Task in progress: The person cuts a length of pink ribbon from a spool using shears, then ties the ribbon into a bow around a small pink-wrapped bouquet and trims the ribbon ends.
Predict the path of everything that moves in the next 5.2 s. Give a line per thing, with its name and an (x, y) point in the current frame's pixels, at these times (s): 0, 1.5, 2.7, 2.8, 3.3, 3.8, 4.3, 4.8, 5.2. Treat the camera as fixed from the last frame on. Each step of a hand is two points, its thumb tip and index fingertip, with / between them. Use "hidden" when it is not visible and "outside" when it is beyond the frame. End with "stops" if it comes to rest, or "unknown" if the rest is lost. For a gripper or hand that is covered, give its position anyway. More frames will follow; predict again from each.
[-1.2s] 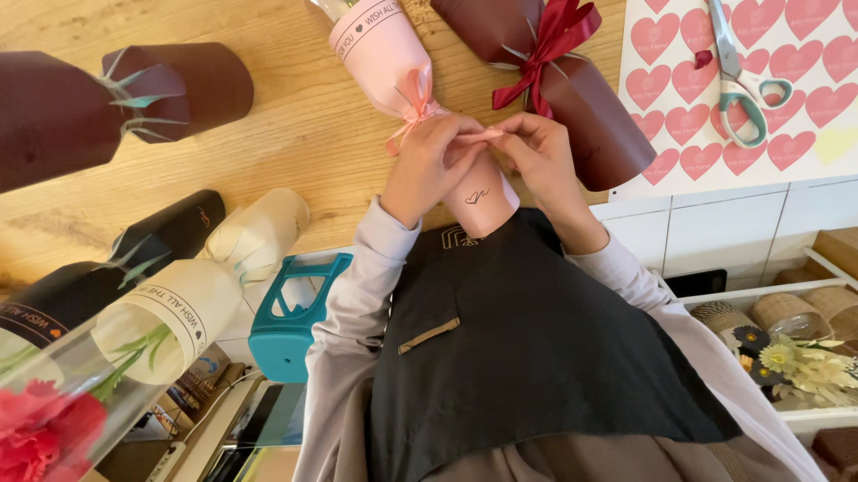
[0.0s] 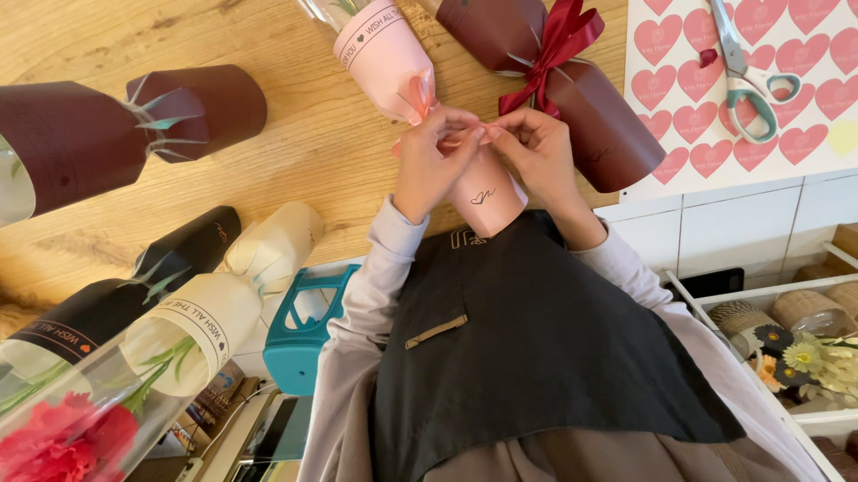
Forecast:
scissors with teal and white handles: (740, 72) (740, 72) (740, 72) (740, 72) (740, 72) (740, 72) (723, 65) (730, 61) (660, 132)
pink ribbon bow: (424, 112) (420, 127) (421, 120) (423, 117) (419, 133) (412, 137) (419, 143) (414, 137) (414, 128)
left hand: (484, 131)/(479, 117) (478, 137)/(485, 131) (482, 139)/(488, 137) (483, 140)/(483, 132) (482, 149)/(488, 153) (475, 140)/(475, 144) (475, 130)/(472, 137) (472, 116)/(471, 116) (473, 109)/(473, 106)
right hand: (493, 127)/(490, 122) (488, 146)/(485, 121) (495, 135)/(497, 124) (495, 133)/(497, 122) (492, 141)/(499, 123) (481, 145)/(487, 117) (760, 84)/(762, 63) (738, 109)/(756, 80) (624, 174)/(630, 136)

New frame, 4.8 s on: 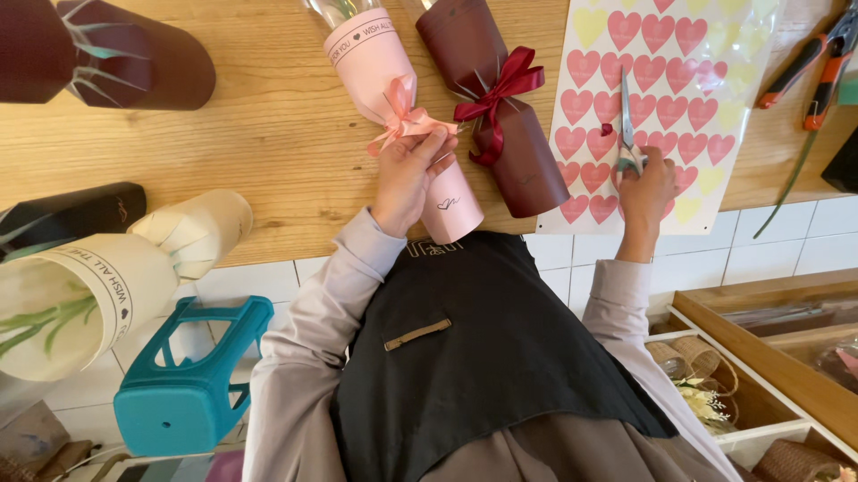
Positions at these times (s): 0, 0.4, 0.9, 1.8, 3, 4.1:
scissors with teal and white handles: (626, 137) (596, 163) (476, 182) (467, 174) (468, 167) (622, 146)
pink ribbon bow: (404, 123) (402, 118) (399, 122) (394, 126) (395, 130) (396, 186)
left hand: (446, 126)/(443, 129) (447, 122)/(443, 122) (450, 120)/(448, 122) (445, 123)/(442, 124) (448, 128)/(443, 127) (478, 362)/(489, 357)
right hand: (631, 173)/(643, 153) (569, 192)/(571, 166) (471, 207)/(468, 183) (458, 197)/(462, 186) (470, 191)/(460, 187) (612, 160)/(630, 164)

